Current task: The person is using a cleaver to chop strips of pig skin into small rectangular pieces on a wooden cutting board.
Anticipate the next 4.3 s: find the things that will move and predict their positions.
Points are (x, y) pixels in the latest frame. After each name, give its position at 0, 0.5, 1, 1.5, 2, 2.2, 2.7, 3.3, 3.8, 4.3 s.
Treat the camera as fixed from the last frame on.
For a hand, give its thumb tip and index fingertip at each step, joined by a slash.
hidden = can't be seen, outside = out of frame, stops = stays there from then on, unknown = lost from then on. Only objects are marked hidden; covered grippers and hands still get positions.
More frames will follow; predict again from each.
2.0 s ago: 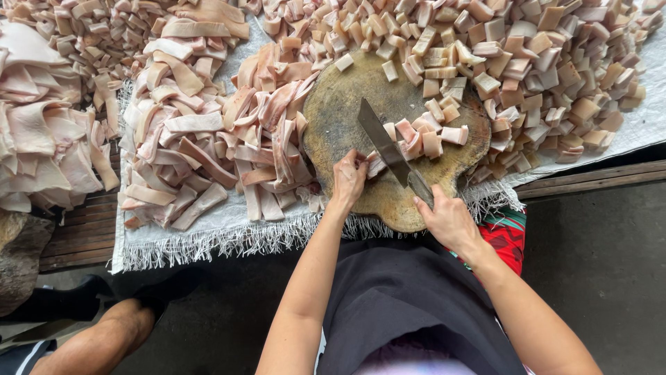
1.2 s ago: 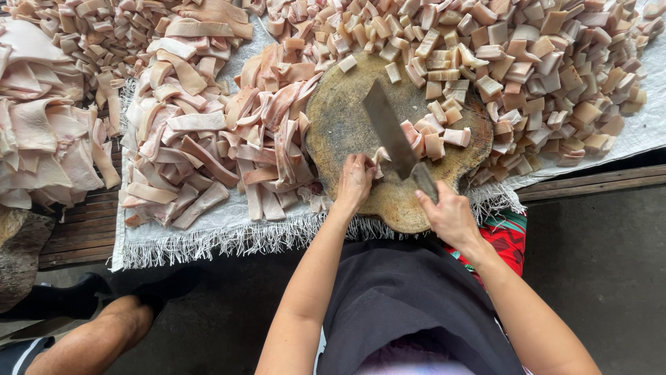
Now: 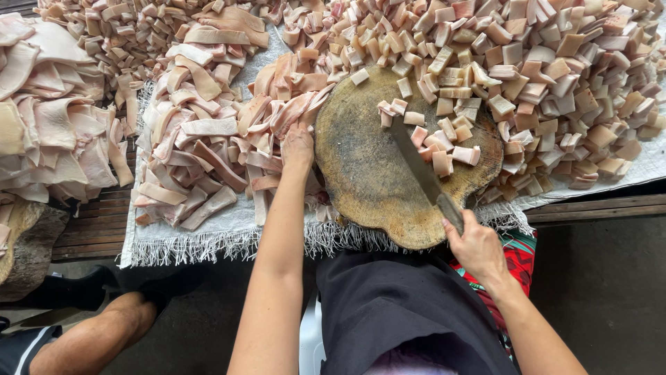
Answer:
steel cleaver: (419, 167) (437, 159) (427, 156) (402, 156) (422, 106) (403, 159) (397, 135) (395, 119) (418, 130) (396, 178)
pale flat pig skin strip: hidden (301, 147) (388, 174) (381, 181) (389, 175) (386, 176) (389, 175) (388, 175) (386, 176) hidden
left hand: (306, 131)/(303, 130) (305, 144)/(310, 130) (364, 186)/(359, 176) (361, 186)/(356, 182) (371, 182)/(366, 178) (369, 181)/(363, 176) (377, 178)/(374, 176) (377, 176)/(376, 172) (377, 178)/(374, 168) (295, 172)/(274, 164)
right hand: (447, 223)/(457, 218) (459, 214)/(472, 219) (446, 211)/(457, 205) (424, 205)/(437, 204) (440, 196)/(450, 195) (426, 211)/(441, 210) (419, 203)/(431, 199) (424, 208)/(434, 204) (437, 202)/(445, 205) (431, 230)/(439, 224)

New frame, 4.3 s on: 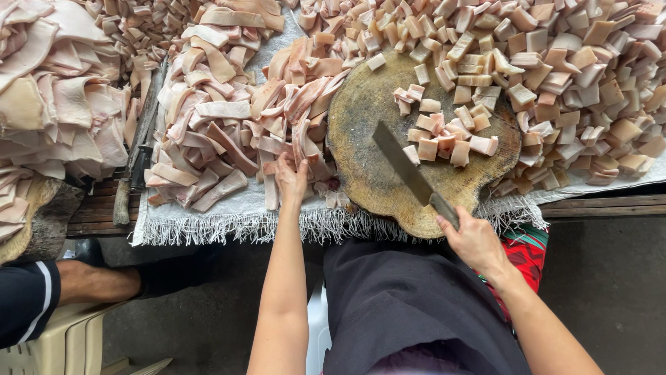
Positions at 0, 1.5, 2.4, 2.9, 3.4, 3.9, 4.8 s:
steel cleaver: (407, 167) (448, 146) (445, 143) (428, 133) (411, 142) (399, 144) (410, 144)
long pink pig skin strip: hidden (382, 172) (396, 172) (383, 168) (376, 173) (383, 169) (383, 171)
left hand: (304, 160)/(283, 152) (312, 161)/(309, 153) (382, 190)/(372, 184) (361, 177)/(352, 176) (358, 179)/(352, 177) (366, 177)/(361, 174) (377, 172)/(372, 169)
right hand: (441, 220)/(449, 214) (462, 203)/(477, 203) (461, 207)/(475, 199) (451, 199)/(463, 191) (439, 192)/(450, 195) (421, 192)/(438, 186) (438, 197)/(449, 198)

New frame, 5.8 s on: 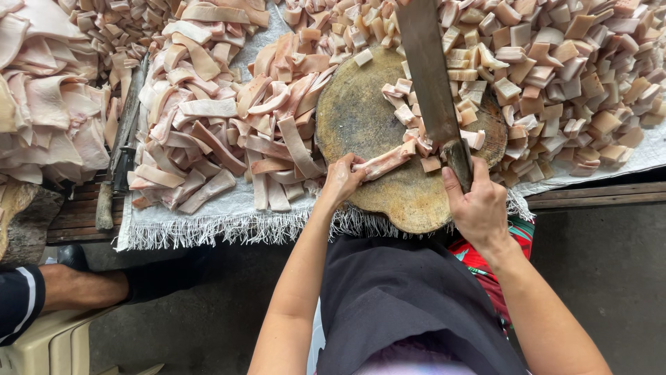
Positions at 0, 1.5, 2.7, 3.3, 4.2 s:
steel cleaver: (431, 83) (378, 118) (507, 141) (512, 106) (504, 104)
bunch of chopped pig skin pieces: (432, 125) (432, 125) (487, 92) outside (481, 25)
left hand: (365, 170)/(361, 164) (367, 161)/(365, 158) (459, 160)/(444, 111) (451, 39)/outside (433, 84)/(415, 49)
right hand: (447, 174)/(459, 169) (410, 195)/(420, 194) (497, 207)/(511, 207) (499, 171)/(508, 172) (493, 173)/(505, 177)

